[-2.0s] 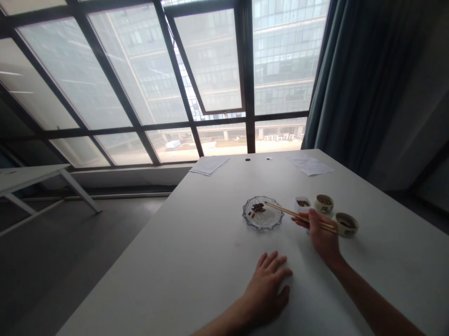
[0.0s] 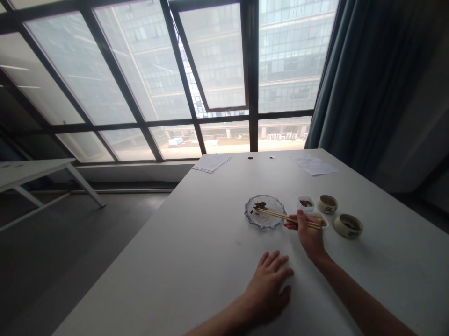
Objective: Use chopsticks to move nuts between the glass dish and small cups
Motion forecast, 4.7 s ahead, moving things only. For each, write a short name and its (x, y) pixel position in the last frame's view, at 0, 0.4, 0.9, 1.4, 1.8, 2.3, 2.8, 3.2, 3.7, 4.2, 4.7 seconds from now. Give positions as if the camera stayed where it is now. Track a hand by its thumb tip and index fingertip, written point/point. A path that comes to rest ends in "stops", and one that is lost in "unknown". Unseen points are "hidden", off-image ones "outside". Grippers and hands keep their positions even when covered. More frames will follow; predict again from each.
pair of wooden chopsticks: (289, 219) (339, 210) (290, 220) (285, 222) (309, 218) (341, 213) (327, 212) (285, 218) (277, 215) (309, 212) (347, 213)
right hand: (298, 209)/(291, 217) (354, 202)/(342, 208) (296, 216)/(293, 220) (293, 213)/(286, 223) (321, 209)/(310, 217) (352, 203)/(341, 211) (338, 205)/(327, 211) (283, 212)/(280, 218) (277, 209)/(275, 216) (316, 204)/(308, 209) (359, 205)/(348, 211)

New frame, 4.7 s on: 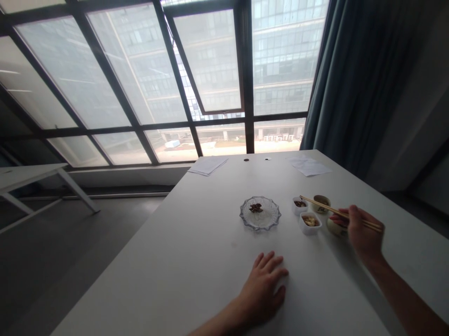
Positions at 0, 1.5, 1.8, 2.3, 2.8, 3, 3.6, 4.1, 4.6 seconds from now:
pair of wooden chopsticks: (338, 213) (279, 217) (280, 218) (281, 219) (275, 220) (274, 219) (337, 213) (334, 212) (277, 218)
right hand: (349, 204)/(340, 211) (281, 210)/(278, 217) (281, 212)/(279, 219) (280, 213)/(277, 220) (277, 216)/(273, 220) (278, 215)/(273, 219) (347, 207)/(336, 210) (342, 206)/(332, 209) (279, 211)/(275, 218)

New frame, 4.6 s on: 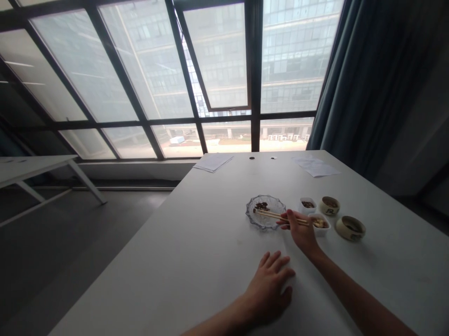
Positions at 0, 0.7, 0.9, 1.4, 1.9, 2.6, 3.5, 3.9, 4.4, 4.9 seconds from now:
pair of wooden chopsticks: (284, 217) (286, 218) (308, 214) (352, 218) (318, 218) (282, 218) (343, 220) (291, 219) (293, 219) (346, 210)
right hand: (287, 210)/(282, 217) (294, 209)/(287, 217) (318, 206)/(307, 212) (364, 208)/(352, 215) (325, 209)/(316, 214) (288, 210)/(282, 218) (356, 212)/(340, 217) (294, 213)/(291, 219) (303, 209)/(293, 218) (360, 201)/(344, 209)

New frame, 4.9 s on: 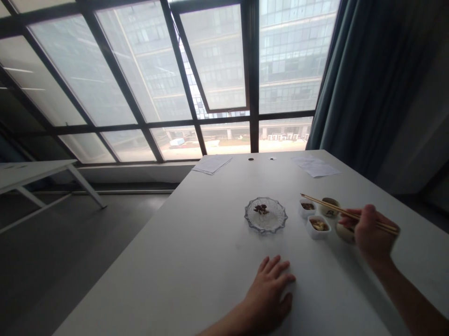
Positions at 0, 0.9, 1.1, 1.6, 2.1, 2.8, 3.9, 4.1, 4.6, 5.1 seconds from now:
pair of wooden chopsticks: (347, 213) (286, 213) (278, 210) (279, 207) (276, 209) (347, 206) (283, 217) (282, 219) (310, 217) (351, 217)
right hand: (361, 204)/(345, 212) (282, 194)/(288, 211) (270, 194)/(279, 209) (275, 201)/(278, 211) (272, 203)/(273, 213) (345, 194)/(339, 203) (280, 210)/(277, 218) (282, 210)/(279, 218) (311, 208)/(304, 214) (351, 205)/(345, 212)

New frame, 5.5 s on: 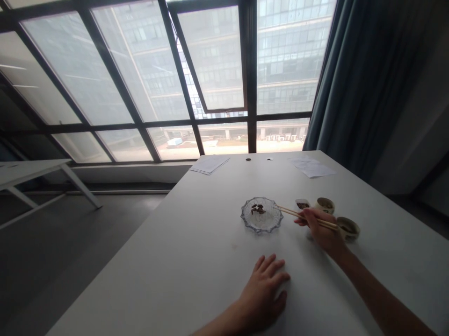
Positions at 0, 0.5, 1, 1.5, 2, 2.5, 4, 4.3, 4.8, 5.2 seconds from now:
pair of wooden chopsticks: (309, 217) (283, 215) (296, 214) (282, 216) (310, 212) (346, 216) (314, 209) (346, 215) (309, 216) (282, 212)
right hand: (304, 209)/(300, 215) (280, 208)/(279, 215) (296, 205)/(292, 213) (280, 208)/(279, 216) (310, 203)/(306, 208) (347, 206)/(343, 212) (312, 201)/(308, 205) (343, 204)/(340, 209) (304, 208)/(301, 213) (278, 207)/(279, 214)

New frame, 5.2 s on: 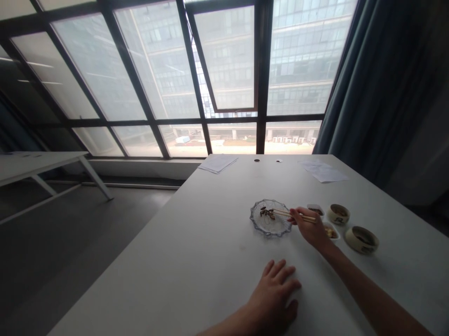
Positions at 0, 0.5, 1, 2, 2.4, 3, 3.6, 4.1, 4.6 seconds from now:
pair of wooden chopsticks: (294, 216) (304, 216) (367, 225) (301, 223) (305, 226) (364, 224) (303, 221) (303, 221) (362, 223)
right hand: (290, 210)/(290, 218) (303, 209)/(299, 214) (366, 216)/(360, 220) (298, 216)/(295, 221) (305, 217)/(300, 224) (365, 211)/(357, 217) (303, 214)/(300, 220) (303, 212)/(300, 219) (363, 209)/(356, 217)

